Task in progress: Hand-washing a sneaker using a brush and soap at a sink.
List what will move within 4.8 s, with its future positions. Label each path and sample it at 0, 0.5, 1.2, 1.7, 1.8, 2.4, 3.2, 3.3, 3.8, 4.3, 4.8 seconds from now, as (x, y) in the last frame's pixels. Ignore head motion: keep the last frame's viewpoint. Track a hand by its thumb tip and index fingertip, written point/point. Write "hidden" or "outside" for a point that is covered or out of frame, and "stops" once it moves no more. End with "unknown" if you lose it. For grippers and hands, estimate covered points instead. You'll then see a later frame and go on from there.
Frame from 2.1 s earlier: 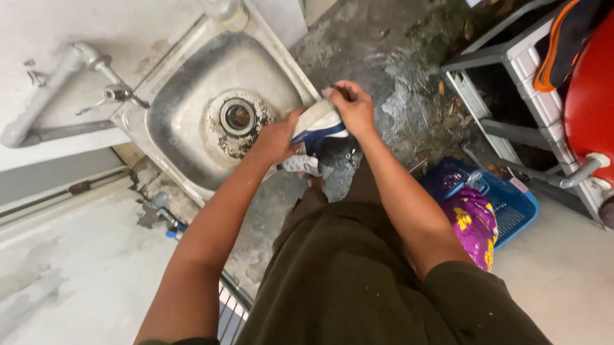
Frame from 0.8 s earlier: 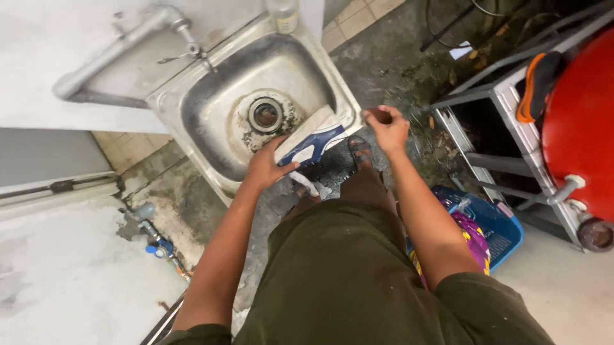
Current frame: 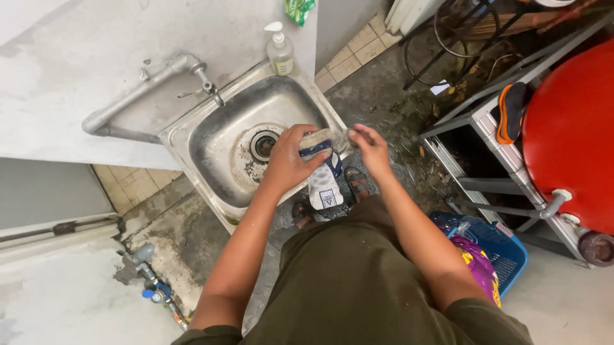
navy and white sneaker: (321, 155) (320, 170) (325, 145) (333, 139) (328, 139) (346, 161) (343, 140) (343, 139) (343, 142) (330, 142) (321, 146)
brown wooden scrub brush: (353, 137) (312, 146) (337, 117) (349, 111) (340, 116) (336, 123) (367, 112) (359, 111) (355, 112) (344, 112) (333, 116)
left hand: (326, 156)/(316, 131) (333, 141)/(315, 125) (332, 141)/(314, 128) (342, 138)/(329, 120) (336, 136)/(325, 122) (347, 130)/(334, 123) (358, 138)/(341, 122) (354, 135)/(340, 120) (355, 138)/(337, 123) (349, 136)/(324, 119) (334, 142)/(312, 121)
right hand: (348, 132)/(355, 125) (285, 159)/(295, 132) (323, 121)/(333, 104) (334, 116)/(344, 99) (320, 131)/(329, 108) (321, 134)/(327, 109) (348, 119)/(357, 101) (339, 121)/(351, 100) (337, 120)/(348, 99) (328, 116)/(338, 100) (317, 121)/(327, 105)

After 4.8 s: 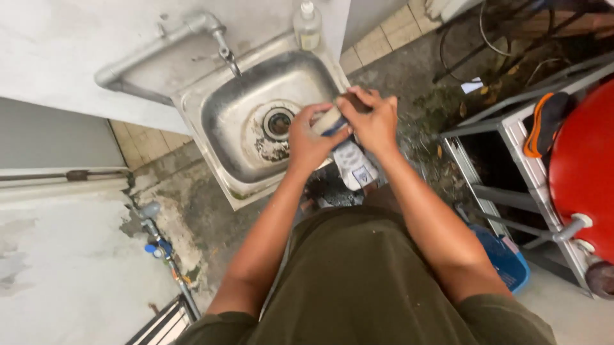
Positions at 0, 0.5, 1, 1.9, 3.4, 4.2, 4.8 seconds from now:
navy and white sneaker: (336, 132) (326, 134) (318, 139) (311, 157) (324, 147) (359, 135) (339, 160)
brown wooden scrub brush: (354, 103) (342, 103) (334, 112) (322, 126) (334, 118) (422, 126) (361, 126)
left hand: (351, 130)/(331, 104) (341, 134)/(319, 112) (328, 140)/(310, 116) (325, 159)/(310, 131) (339, 147)/(328, 122) (362, 124)/(357, 111) (349, 141)/(353, 124)
right hand: (336, 106)/(350, 90) (325, 109)/(336, 94) (321, 107)/(328, 100) (301, 132)/(309, 114) (322, 126)/(331, 104) (436, 116)/(425, 126) (344, 137)/(355, 113)

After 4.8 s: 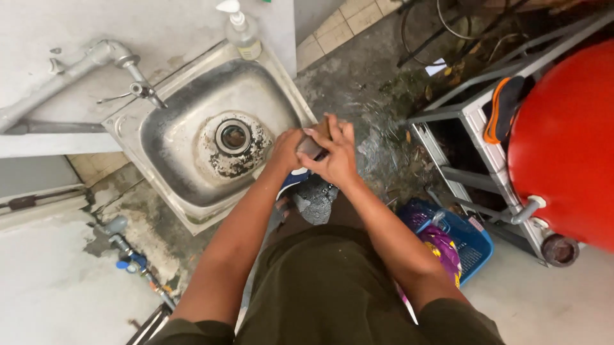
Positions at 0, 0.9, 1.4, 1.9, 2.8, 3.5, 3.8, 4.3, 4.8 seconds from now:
navy and white sneaker: (297, 172) (315, 159) (317, 161) (315, 161) (314, 158) (311, 160) stops
brown wooden scrub brush: (315, 140) (360, 117) (353, 118) (343, 115) (343, 117) (342, 124) (342, 116) stops
left hand: (306, 153)/(309, 133) (333, 139)/(324, 123) (341, 137)/(334, 121) (339, 133)/(329, 127) (338, 133)/(334, 119) (340, 132)/(335, 118) (337, 134)/(330, 121) (340, 130)/(336, 116) (340, 129)/(337, 119)
right hand: (297, 152)/(306, 127) (345, 114)/(359, 103) (344, 117)/(353, 108) (335, 114)/(341, 102) (340, 113)/(344, 103) (343, 115)/(343, 113) (339, 111)/(343, 104) stops

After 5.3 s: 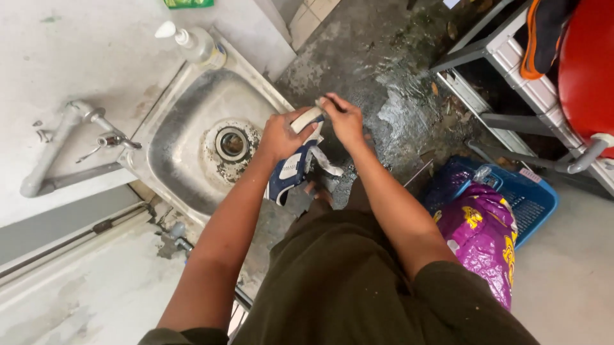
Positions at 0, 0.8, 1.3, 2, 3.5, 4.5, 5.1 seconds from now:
navy and white sneaker: (296, 161) (299, 154) (298, 159) (297, 162) (286, 162) (263, 180) (263, 180)
brown wooden scrub brush: (326, 104) (330, 108) (323, 105) (314, 114) (316, 115) (279, 138) (274, 153)
left hand: (317, 122)/(313, 108) (321, 118)/(317, 102) (320, 124)/(316, 109) (323, 133)/(312, 117) (282, 180)/(266, 156) (261, 180)/(246, 163) (269, 177)/(251, 160)
right hand: (319, 99)/(325, 94) (327, 91)/(327, 95) (320, 98)/(325, 92) (305, 125)/(307, 102) (304, 120)/(318, 98) (281, 135)/(290, 113) (279, 149)/(282, 126)

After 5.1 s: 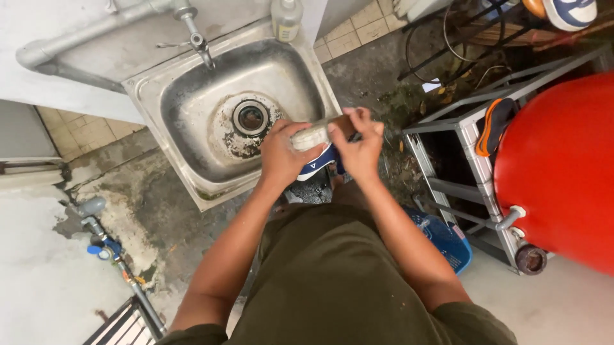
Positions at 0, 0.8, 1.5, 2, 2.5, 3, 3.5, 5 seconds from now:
navy and white sneaker: (317, 149) (333, 137) (317, 128) (211, 182) (239, 133) (242, 121) (257, 114) (257, 96)
brown wooden scrub brush: (343, 126) (370, 119) (345, 110) (292, 120) (281, 116) stops
metal tap lever handle: (178, 44) (178, 44) (178, 44) (178, 44) (183, 39) (211, 43) stops
left hand: (327, 146)/(310, 127) (342, 151)/(317, 120) (331, 141)/(294, 119) (227, 192)/(182, 185) (251, 134)/(224, 114) (243, 102)/(227, 99) (209, 79)/(221, 85) (240, 76)/(232, 67)
right hand: (331, 129)/(347, 109) (358, 113)/(368, 106) (330, 119)/(340, 95) (289, 137)/(288, 113) (165, 50)/(165, 24) (252, 117)/(265, 130) (268, 89)/(269, 97) (269, 69)/(264, 67)

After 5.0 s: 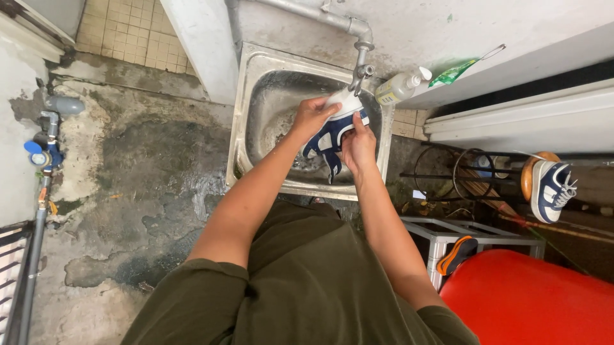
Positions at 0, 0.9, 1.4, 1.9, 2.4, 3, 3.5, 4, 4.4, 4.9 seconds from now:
navy and white sneaker: (336, 127) (345, 128) (343, 124) (361, 122) (368, 122) (382, 135) (382, 141) (379, 141) stops
left hand: (342, 107)/(338, 96) (334, 102)/(331, 105) (310, 99)/(309, 103) (310, 106)/(308, 113) (330, 100)/(327, 110) (327, 113)/(329, 111) (338, 119)/(341, 109) (337, 119)/(341, 108) (332, 121)/(336, 108) (330, 118)/(333, 105)
right hand: (358, 116)/(352, 110) (385, 114)/(370, 106) (394, 124)/(377, 110) (419, 126)/(402, 108) (391, 121)/(384, 130) (418, 144)/(410, 142) (405, 147)/(399, 143) (400, 148)/(393, 144) (395, 147)/(390, 144) (395, 144)/(390, 142)

